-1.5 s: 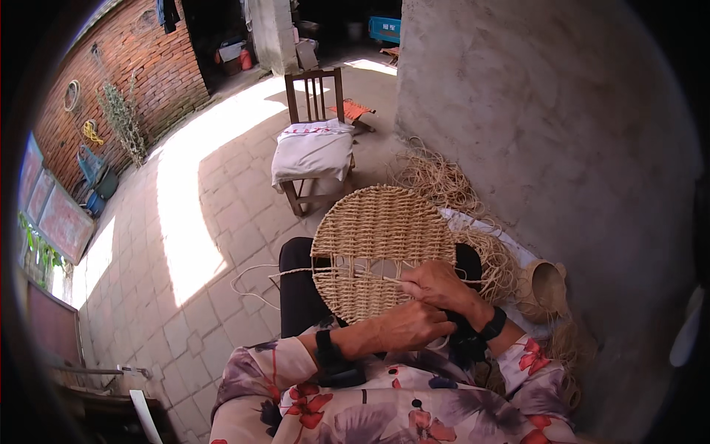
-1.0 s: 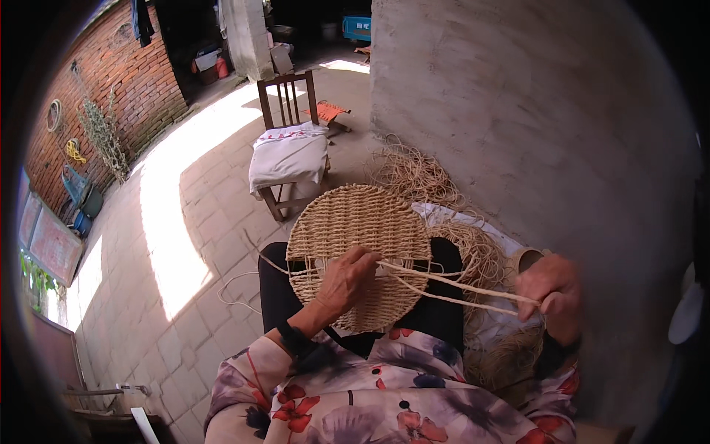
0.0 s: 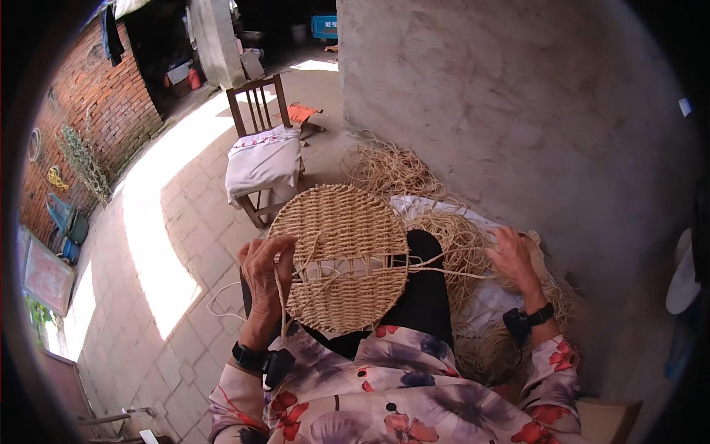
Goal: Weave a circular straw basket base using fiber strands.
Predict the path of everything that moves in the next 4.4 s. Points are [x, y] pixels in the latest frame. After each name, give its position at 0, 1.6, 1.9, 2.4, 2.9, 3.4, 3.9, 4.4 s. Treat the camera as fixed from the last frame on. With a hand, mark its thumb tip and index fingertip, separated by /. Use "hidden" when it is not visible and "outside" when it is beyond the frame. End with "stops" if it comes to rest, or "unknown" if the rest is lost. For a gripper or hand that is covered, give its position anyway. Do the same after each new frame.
twisted straw fiber strand: [361, 272] [417, 268] [413, 270] [423, 269] [409, 266] [395, 264] [392, 262] [398, 268]
left hand: [292, 249]/[292, 244] [305, 288]/[301, 281] [329, 285]/[328, 278] [374, 285]/[380, 274] [405, 274]/[400, 275] [377, 268]/[384, 247] [381, 273]/[391, 237] [374, 275]/[382, 269]
right hand: [487, 251]/[489, 232] [552, 281]/[554, 281] [448, 274]/[451, 269] [445, 269]/[442, 274] [413, 264]/[413, 263] [404, 267]/[405, 263] [402, 267]/[401, 260] [417, 276]/[420, 268]

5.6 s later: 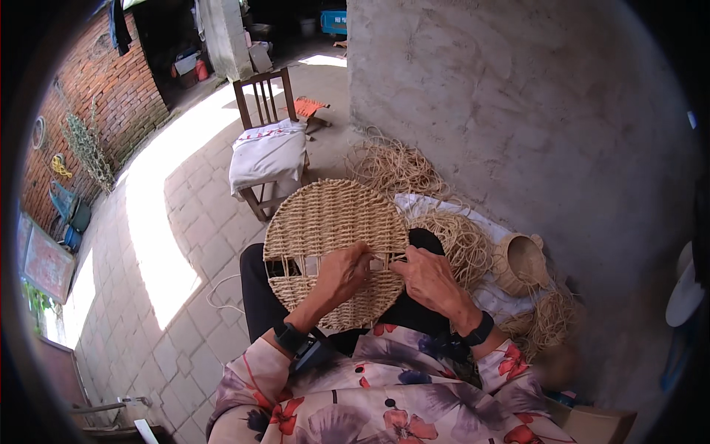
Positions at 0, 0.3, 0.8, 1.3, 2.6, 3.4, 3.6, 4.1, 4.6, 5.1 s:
twisted straw fiber strand: [383, 262] [375, 267] [344, 259] [367, 263] [305, 264] [334, 260] [333, 260] [285, 266] [304, 263] [282, 267]
left hand: [365, 256]/[363, 256] [348, 257]/[351, 264] [320, 262]/[327, 257] [345, 273]/[348, 254] [288, 262]/[287, 249] [324, 267]/[338, 234] [312, 263]/[314, 240] [275, 266]/[266, 245] [295, 269]/[307, 235] [264, 267]/[261, 248]
right hand: [409, 271]/[400, 266] [419, 264]/[412, 260] [368, 248]/[363, 239] [381, 261]/[384, 260] [315, 270]/[312, 260] [341, 264]/[343, 261] [349, 261]/[347, 252] [301, 270]/[298, 263] [312, 263]/[316, 261] [336, 287]/[330, 274]

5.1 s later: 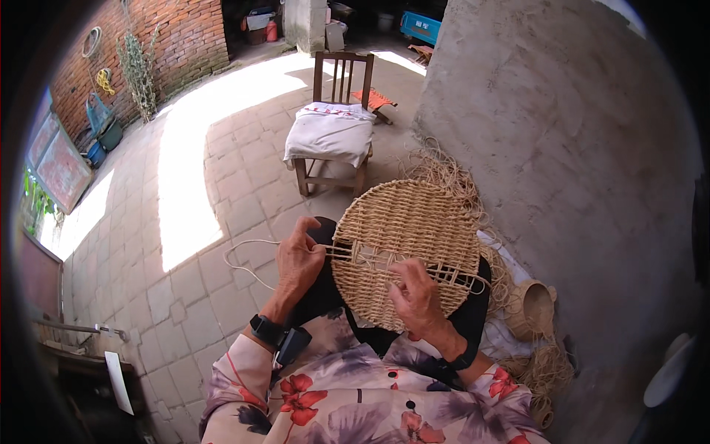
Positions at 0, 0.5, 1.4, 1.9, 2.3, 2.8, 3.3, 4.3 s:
twisted straw fiber strand: [339, 251] [343, 251] [336, 253] [305, 241] [338, 252] [297, 238] [322, 252] [410, 269]
left hand: [320, 245]/[324, 226] [333, 251]/[322, 249] [324, 244]/[318, 236] [278, 235]/[269, 237] [328, 253]/[329, 246] [248, 229]/[252, 220] [293, 245]/[296, 243] [394, 274]/[393, 270]
right hand: [393, 285]/[393, 272] [427, 318]/[428, 313] [428, 317]/[427, 314] [429, 317]/[428, 313] [428, 317]/[428, 313] [430, 316]/[429, 313] [427, 317]/[426, 314] [433, 289]/[429, 275]

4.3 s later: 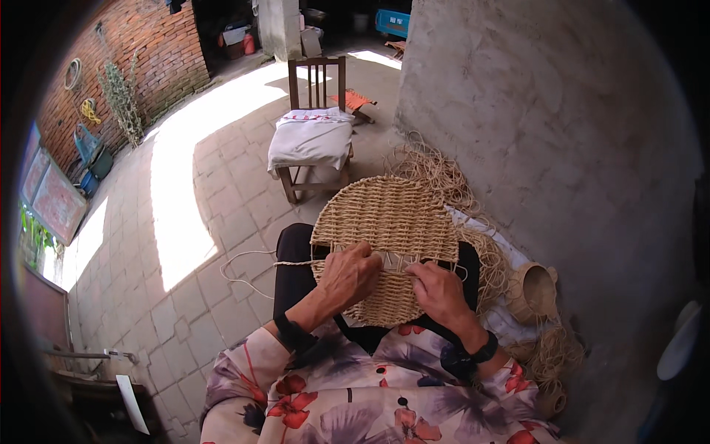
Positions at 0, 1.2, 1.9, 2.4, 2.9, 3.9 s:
twisted straw fiber strand: [390, 264] [323, 260] [320, 259] [311, 258] stops
left hand: [375, 270]/[373, 267] [312, 261]/[308, 259] [320, 275]/[319, 257] [319, 273]/[328, 257] [319, 260]/[319, 265] [312, 268]/[308, 256]
right hand: [416, 282]/[410, 268] [377, 267]/[372, 261] [360, 265]/[352, 258] [341, 260]/[334, 255] [334, 259]/[336, 258] [313, 263]/[316, 257]

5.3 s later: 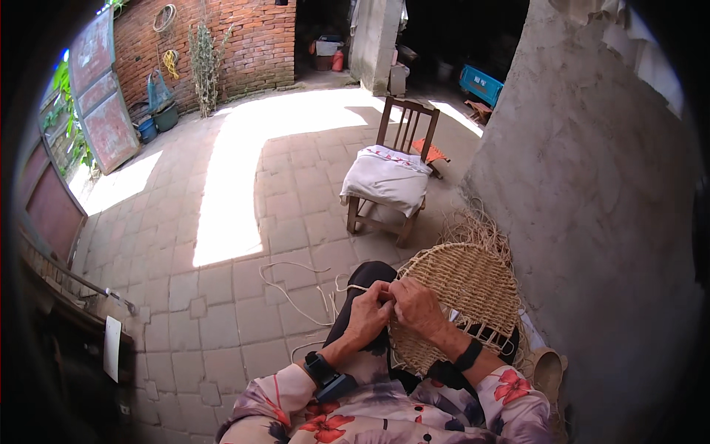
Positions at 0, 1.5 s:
twisted straw fiber strand: [377, 292] [389, 275]
right hand: [396, 302]/[392, 289] [507, 288]/[508, 271]

